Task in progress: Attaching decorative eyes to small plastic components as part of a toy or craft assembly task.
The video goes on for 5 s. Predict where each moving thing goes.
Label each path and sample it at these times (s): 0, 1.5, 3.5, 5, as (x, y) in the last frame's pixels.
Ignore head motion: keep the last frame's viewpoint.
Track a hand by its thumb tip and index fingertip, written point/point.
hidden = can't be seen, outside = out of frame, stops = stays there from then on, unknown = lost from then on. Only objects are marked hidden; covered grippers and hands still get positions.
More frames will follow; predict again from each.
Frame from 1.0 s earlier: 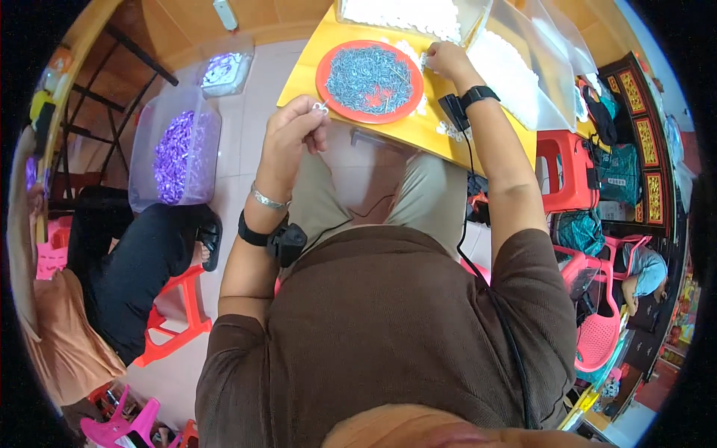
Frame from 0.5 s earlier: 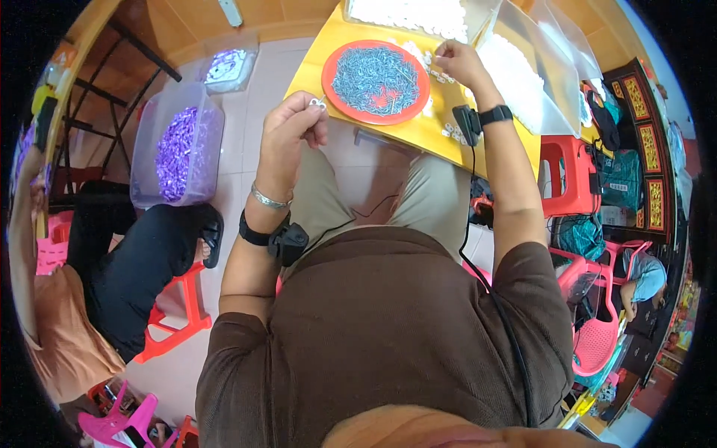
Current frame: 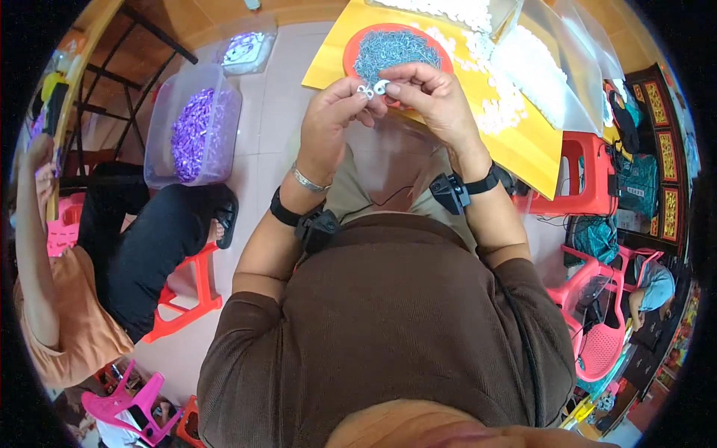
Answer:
small pair of decorative eyes: (365, 91) (382, 101) (388, 96) (394, 113)
small white plastic component: (381, 86) (396, 90) (388, 97) (395, 113)
left hand: (361, 94)/(374, 101) (378, 103)/(383, 114) (382, 107)/(389, 113) (380, 105)/(395, 119)
right hand: (392, 88)/(381, 74) (407, 91)/(401, 84) (395, 107)/(392, 95) (390, 118)/(391, 106)

